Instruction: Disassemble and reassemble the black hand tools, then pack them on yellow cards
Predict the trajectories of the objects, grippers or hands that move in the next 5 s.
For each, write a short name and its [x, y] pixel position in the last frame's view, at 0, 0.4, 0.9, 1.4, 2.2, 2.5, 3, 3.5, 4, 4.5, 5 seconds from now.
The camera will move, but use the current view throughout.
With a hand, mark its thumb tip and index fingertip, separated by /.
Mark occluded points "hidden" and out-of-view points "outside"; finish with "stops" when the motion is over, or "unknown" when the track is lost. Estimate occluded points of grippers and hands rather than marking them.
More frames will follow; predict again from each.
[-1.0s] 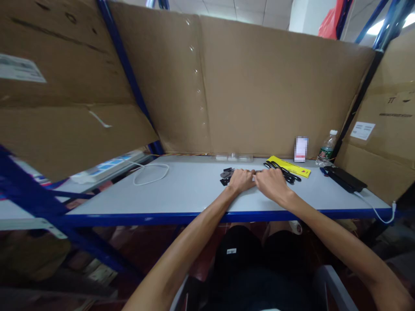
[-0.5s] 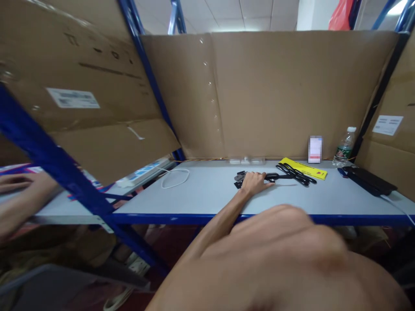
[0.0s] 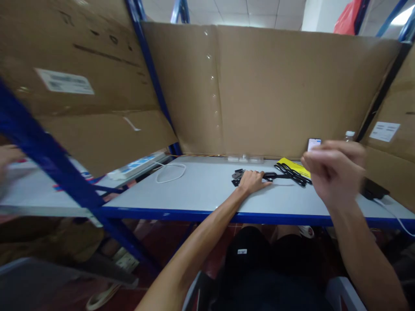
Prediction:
black two-handled spokeshave: [267, 176] [257, 165] [198, 169] [196, 172] stops
black spokeshave body: [291, 175] [291, 175] [291, 175] [291, 175] [296, 175] [289, 171] [273, 179] [276, 183] [275, 183] [280, 183] [276, 184]
small black cap plate: hidden hidden hidden hidden hidden hidden [236, 183] [238, 181] [244, 176] [276, 169] [276, 176]
left hand: [271, 183]/[260, 177] [260, 172]/[247, 171] [203, 172]/[189, 177] [227, 170]/[223, 167] [245, 179]/[248, 176] [236, 168]/[242, 164] [235, 180]/[235, 174] [237, 184]/[236, 182] [245, 176]/[241, 176] [274, 173]/[271, 172] [268, 183]/[265, 184]
right hand: [300, 152]/[321, 169] [301, 161]/[304, 166] [293, 167]/[293, 172] [294, 167]/[294, 172] [292, 172]/[292, 173] [285, 174]/[285, 174] [274, 179]/[275, 182] [278, 174]/[280, 179] [277, 173]/[280, 179] [274, 168]/[277, 171] [276, 175]/[276, 177]

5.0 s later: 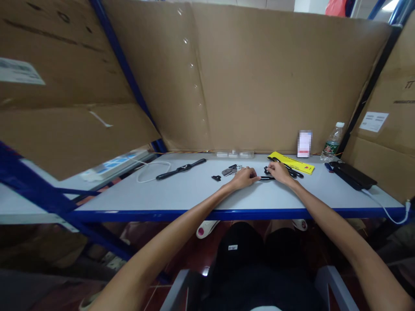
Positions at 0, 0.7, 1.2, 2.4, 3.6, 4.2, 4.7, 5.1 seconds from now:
black spokeshave body: [267, 178] [266, 178] [266, 176] [264, 180] [266, 176] [263, 176] [264, 176] [260, 174]
flat grey metal blade: [229, 171] [229, 171] [229, 171] hidden [265, 167] [262, 171] [264, 177] [261, 177]
right hand: [268, 169]/[267, 171] [266, 170]/[265, 172] [275, 164]/[274, 165] unknown

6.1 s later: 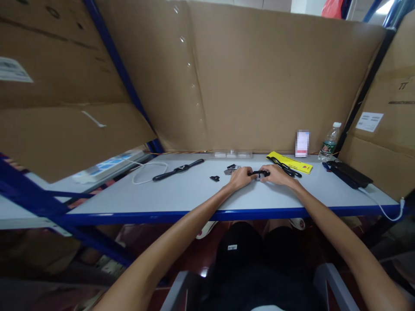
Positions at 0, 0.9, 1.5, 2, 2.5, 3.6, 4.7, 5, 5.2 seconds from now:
flat grey metal blade: [262, 176] [264, 176] [265, 169] [265, 162] [265, 163] [263, 178] stops

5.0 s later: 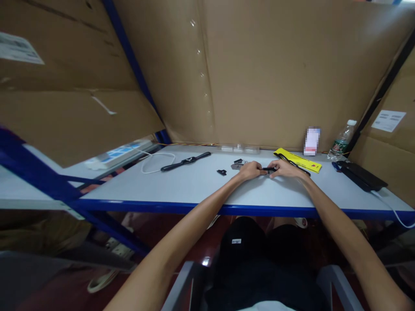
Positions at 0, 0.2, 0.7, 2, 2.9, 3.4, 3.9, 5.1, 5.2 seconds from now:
small black cap plate: hidden hidden [277, 165] [276, 162] hidden hidden hidden [270, 171] [270, 170]
right hand: [270, 177]/[267, 170] [270, 176]/[268, 170] [262, 152]/[260, 152] [276, 162]/[277, 163] [269, 158]/[268, 159] [246, 160]/[245, 160] [254, 152]/[252, 154] [268, 168]/[268, 169] [269, 168]/[268, 169]

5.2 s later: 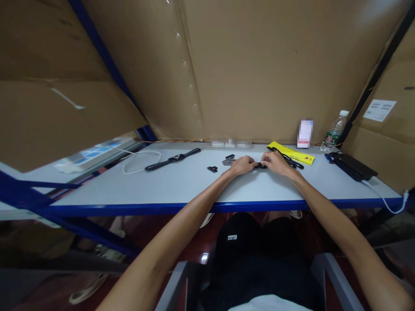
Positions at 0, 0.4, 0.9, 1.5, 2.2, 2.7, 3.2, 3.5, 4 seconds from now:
left hand: [257, 163]/[253, 170] [265, 170]/[255, 169] stops

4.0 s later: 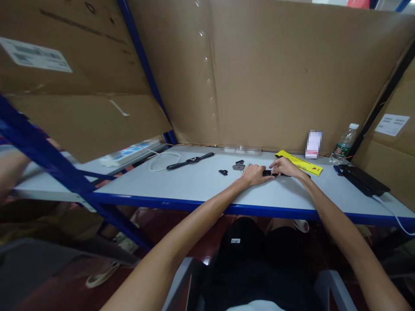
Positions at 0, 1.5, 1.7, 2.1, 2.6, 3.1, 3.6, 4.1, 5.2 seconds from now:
right hand: [272, 172]/[269, 170] [272, 171]/[270, 173] [272, 171]/[269, 174] [272, 171]/[269, 173] [273, 175]/[271, 173] [269, 172]/[274, 177] [272, 174]/[271, 173] [269, 166]/[273, 171] [271, 163]/[273, 164]

